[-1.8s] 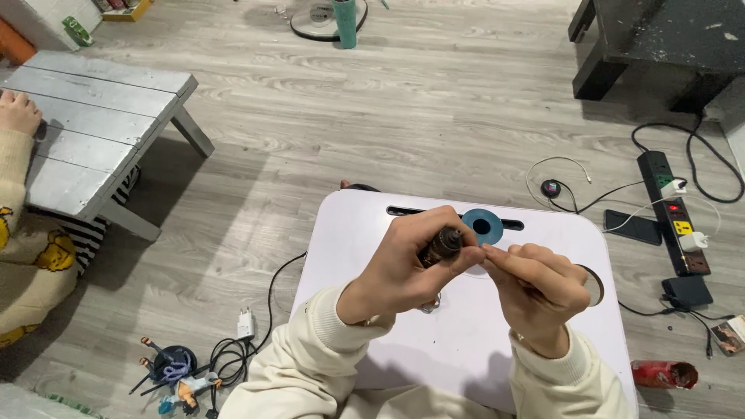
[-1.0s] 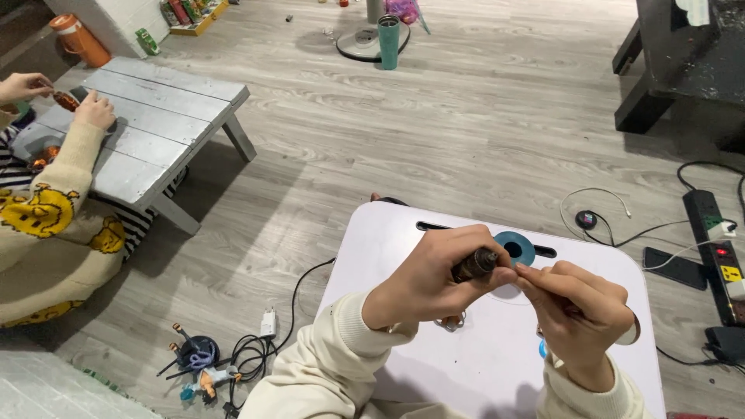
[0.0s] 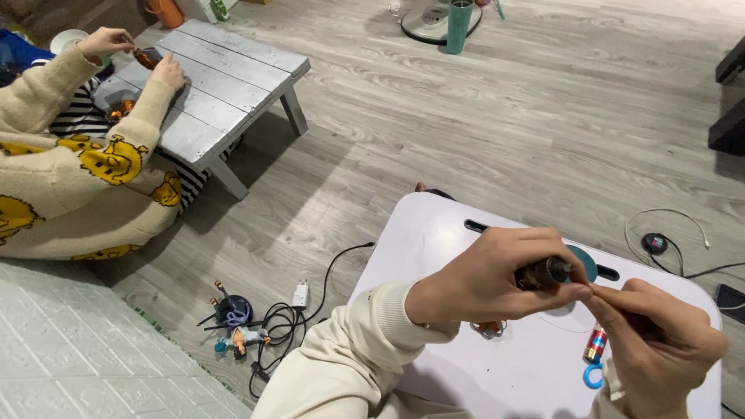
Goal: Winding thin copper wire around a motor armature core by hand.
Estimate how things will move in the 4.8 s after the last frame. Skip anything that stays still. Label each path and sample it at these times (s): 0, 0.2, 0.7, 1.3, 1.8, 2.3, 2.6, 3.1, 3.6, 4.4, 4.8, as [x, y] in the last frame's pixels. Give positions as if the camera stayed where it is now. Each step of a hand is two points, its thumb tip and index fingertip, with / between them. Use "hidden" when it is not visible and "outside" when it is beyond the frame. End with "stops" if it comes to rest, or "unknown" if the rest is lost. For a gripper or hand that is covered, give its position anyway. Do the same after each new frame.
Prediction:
dark motor armature: [541, 275] [543, 274] [541, 269] [528, 262] [552, 284] [528, 253] [538, 258] [559, 258] [569, 266] [580, 273] [577, 275]
thin copper wire: [584, 293] [583, 293] [586, 286] [591, 283] [588, 290] [587, 279] [595, 287] [598, 288] [603, 296] stops
left hand: [578, 303]/[578, 284] [581, 300]/[576, 285] [582, 292]/[573, 278] [575, 289]/[580, 260] [568, 303]/[584, 280] [560, 267]/[562, 253] [553, 282]/[567, 255] [565, 278]/[601, 231] [579, 289]/[620, 249] [589, 302]/[617, 249] [585, 300]/[611, 250]
right hand: [586, 299]/[595, 295] [584, 303]/[595, 293] [589, 291]/[602, 291] [604, 294]/[616, 287] [594, 297]/[606, 288] [600, 290]/[614, 285] [599, 297]/[610, 292] [605, 298]/[618, 296] [610, 298]/[619, 301] stops

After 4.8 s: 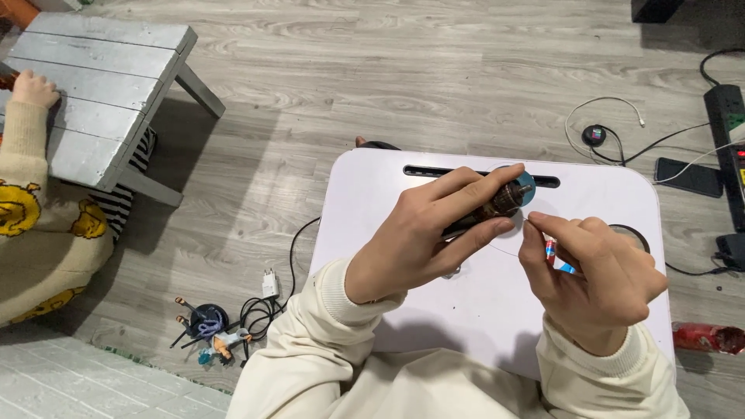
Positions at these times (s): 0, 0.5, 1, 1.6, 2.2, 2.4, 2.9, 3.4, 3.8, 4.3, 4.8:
dark motor armature: [491, 206] [494, 205] [490, 199] [490, 200] [482, 216] [492, 208] [496, 215] [498, 214] stops
thin copper wire: [525, 216] [522, 215] [539, 191] [538, 191] [535, 213] [528, 215] [527, 219] [524, 220] [522, 219] [521, 219] [526, 226]
left hand: [504, 230]/[518, 171] [501, 227]/[517, 171] [503, 218]/[513, 171] [497, 222]/[511, 178] [501, 232]/[508, 191] [503, 230]/[514, 182] [508, 234]/[515, 188] [498, 234]/[515, 183] [502, 231]/[515, 188] [503, 232]/[515, 193] [506, 235]/[520, 200]
right hand: [537, 212]/[542, 217] [533, 208]/[536, 212] [546, 194]/[554, 197] [543, 195]/[552, 197] [548, 211]/[555, 215] [535, 209]/[542, 217] [533, 212]/[543, 219] [533, 209]/[538, 220] [532, 209]/[538, 219] [528, 215]/[536, 220] [530, 228]/[542, 228]

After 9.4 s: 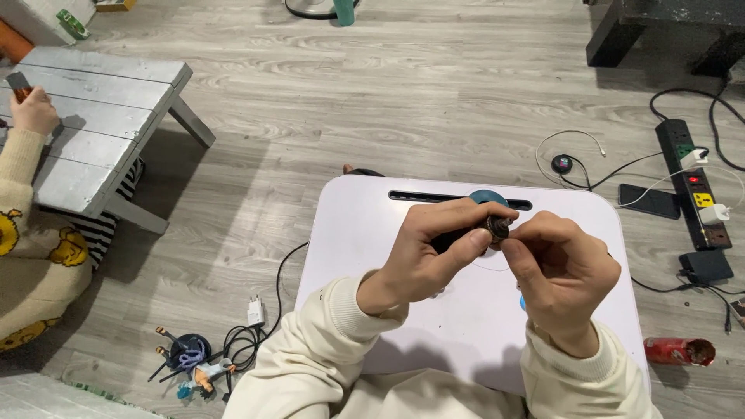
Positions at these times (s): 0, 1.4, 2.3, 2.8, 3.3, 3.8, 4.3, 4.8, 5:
thin copper wire: [502, 242] [503, 243] [503, 234] [501, 231] [508, 235] [505, 232] [516, 233] stops
left hand: [487, 240]/[510, 216] [491, 244]/[508, 218] [482, 226]/[512, 207] [486, 229]/[509, 201] [487, 234]/[512, 202] [492, 236]/[510, 195] [495, 247]/[513, 190] [506, 251]/[509, 191] [504, 252]/[510, 191]
right hand: [505, 244]/[516, 241] [502, 247]/[515, 243] [502, 240]/[516, 225] [499, 234]/[514, 232] [504, 238]/[519, 235] [502, 238]/[518, 231] [519, 236]/[531, 236] stops

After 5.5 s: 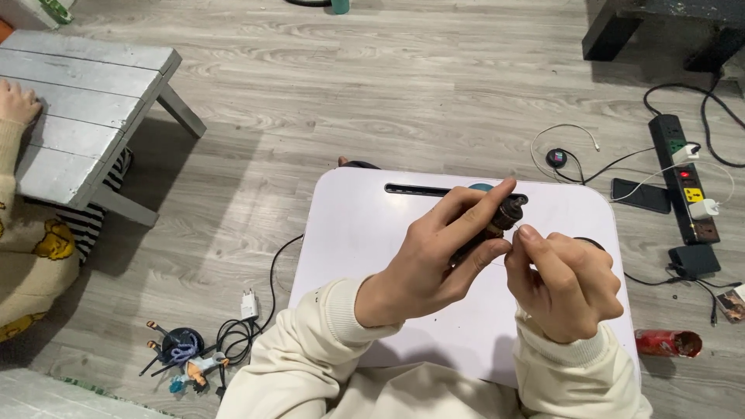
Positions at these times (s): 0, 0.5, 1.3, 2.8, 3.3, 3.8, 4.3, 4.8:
dark motor armature: [495, 223] [494, 223] [474, 227] [472, 230] [471, 223] [474, 227] [475, 220] [476, 230]
thin copper wire: [516, 233] [514, 232] [499, 236] [498, 239] [499, 230] [502, 229] [496, 233] [499, 237]
left hand: [506, 246]/[512, 187] [506, 244]/[513, 188] [490, 241]/[502, 203] [480, 246]/[501, 220] [476, 235]/[500, 214] [478, 230]/[507, 211] [482, 232]/[504, 205] [483, 240]/[508, 219]
right hand: [525, 223]/[528, 232] [522, 225]/[525, 232] [504, 232]/[505, 236] [496, 239]/[509, 240] [500, 234]/[510, 232] [504, 231]/[514, 228] [492, 235]/[510, 218] [498, 243]/[511, 238]

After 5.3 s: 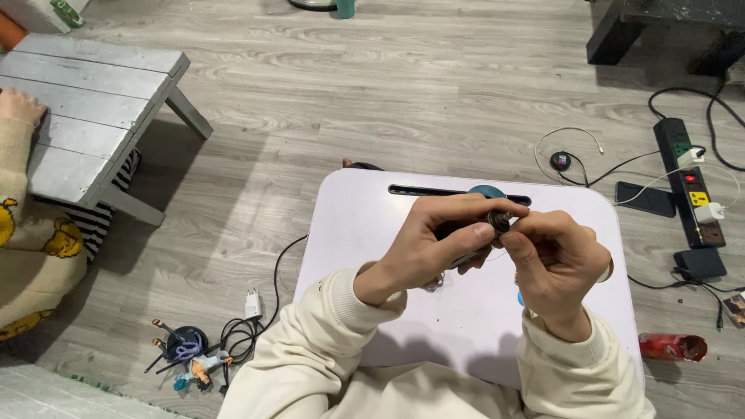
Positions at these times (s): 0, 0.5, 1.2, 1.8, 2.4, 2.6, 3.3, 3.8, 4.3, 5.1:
dark motor armature: [480, 229] [482, 229] [479, 227] [485, 227] [482, 219] [483, 220] [486, 215] [481, 221] stops
thin copper wire: [504, 234] [508, 234] [506, 231] [510, 228] [509, 223] [506, 226] [512, 219] [508, 222] [508, 222] [506, 228]
left hand: [490, 233]/[518, 212] [486, 230]/[519, 212] [486, 233]/[518, 212] [485, 231]/[524, 204] [503, 233]/[521, 192] [502, 239]/[520, 194] [489, 216]/[502, 198] [503, 235]/[502, 199] [494, 228]/[501, 198] [485, 220]/[497, 203]
right hand: [504, 240]/[515, 234] [509, 237]/[519, 231] [505, 236]/[515, 234] [512, 232]/[523, 227] [515, 215]/[514, 222] [513, 218]/[514, 225] [519, 214]/[518, 225] [520, 215]/[518, 230] [515, 214]/[513, 232] [517, 221]/[513, 232]

